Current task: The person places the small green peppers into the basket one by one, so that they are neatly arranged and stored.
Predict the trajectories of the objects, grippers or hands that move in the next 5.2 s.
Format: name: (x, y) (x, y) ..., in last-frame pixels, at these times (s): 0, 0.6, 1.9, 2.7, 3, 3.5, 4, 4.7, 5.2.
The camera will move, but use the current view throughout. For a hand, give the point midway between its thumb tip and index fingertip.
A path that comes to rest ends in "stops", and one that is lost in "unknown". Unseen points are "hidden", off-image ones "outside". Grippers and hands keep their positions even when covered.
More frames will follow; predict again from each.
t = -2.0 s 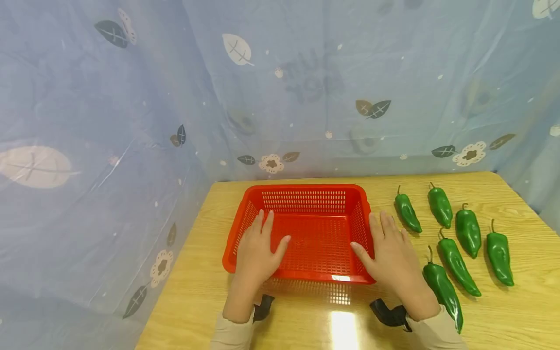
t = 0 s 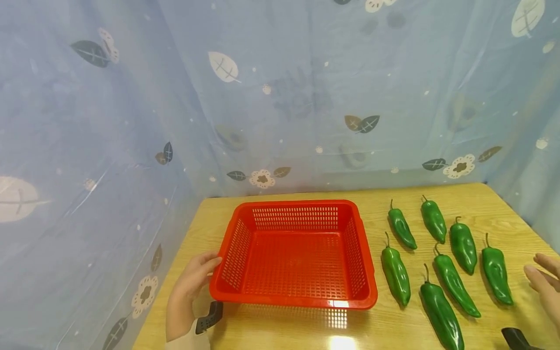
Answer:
green pepper: (496, 274) (496, 274) (495, 274) (507, 268) (504, 266) (498, 257) (484, 248) (439, 236) (407, 230)
right hand: (541, 259) (502, 254) (490, 259) (512, 254) (511, 251) (504, 241) (488, 229) (442, 217) (409, 209)

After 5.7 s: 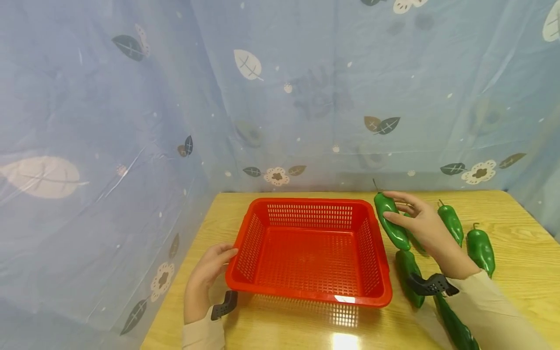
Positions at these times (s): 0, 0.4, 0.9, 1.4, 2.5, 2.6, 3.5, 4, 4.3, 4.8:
green pepper: (391, 221) (366, 215) (337, 215) (311, 219) (273, 238) (272, 240) (267, 251) stops
right hand: (387, 203) (362, 199) (331, 200) (306, 206) (268, 228) (267, 231) (262, 242) stops

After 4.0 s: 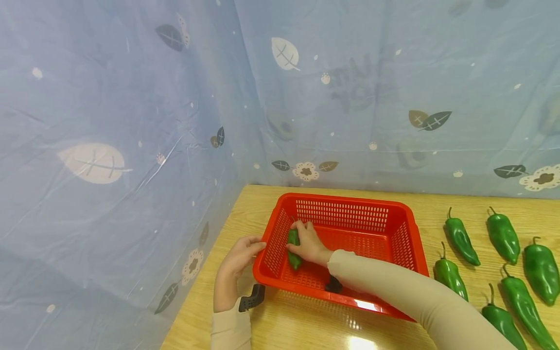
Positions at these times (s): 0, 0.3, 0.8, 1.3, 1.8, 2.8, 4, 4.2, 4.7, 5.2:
right hand: (290, 238) (290, 239) (291, 239) (301, 223) (318, 203) (399, 189) (535, 224) (546, 233) (544, 246) (536, 254)

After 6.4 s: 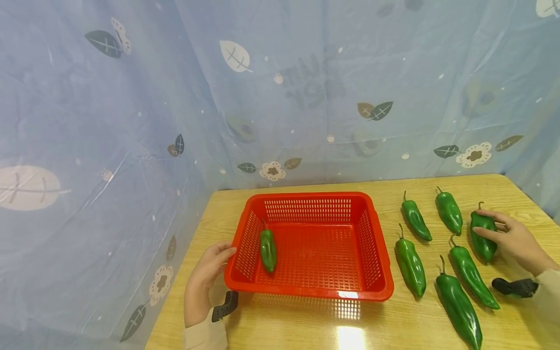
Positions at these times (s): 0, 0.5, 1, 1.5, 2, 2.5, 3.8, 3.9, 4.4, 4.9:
plump green pepper: (483, 235) (482, 224) (463, 212) (431, 209) (395, 203) (362, 197) (303, 221) (301, 223) (292, 227) (285, 237)
right hand: (478, 217) (479, 207) (461, 195) (431, 191) (394, 186) (358, 182) (295, 209) (293, 211) (283, 216) (276, 227)

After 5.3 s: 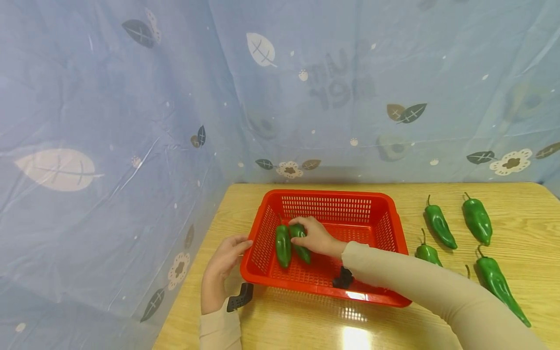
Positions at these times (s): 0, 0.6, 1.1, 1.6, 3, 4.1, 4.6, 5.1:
right hand: (291, 233) (291, 235) (289, 238) (289, 239) (303, 210) (416, 172) (468, 204) (493, 246)

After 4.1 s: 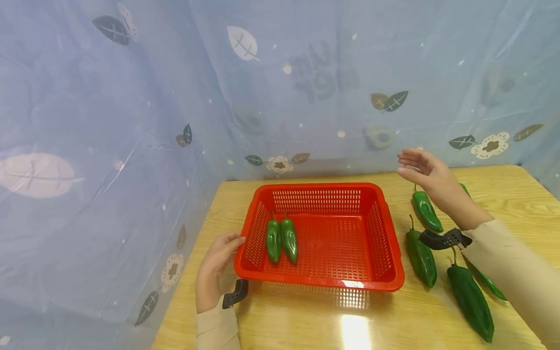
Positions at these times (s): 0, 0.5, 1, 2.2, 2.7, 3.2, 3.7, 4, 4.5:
long slender green pepper: (484, 278) (484, 278) (484, 278) (485, 266) (490, 256) (484, 240) (453, 224) (435, 221) (412, 209)
right hand: (402, 161) (454, 190) (479, 230) (472, 250) (489, 240) (487, 223) (457, 208) (437, 206) (411, 194)

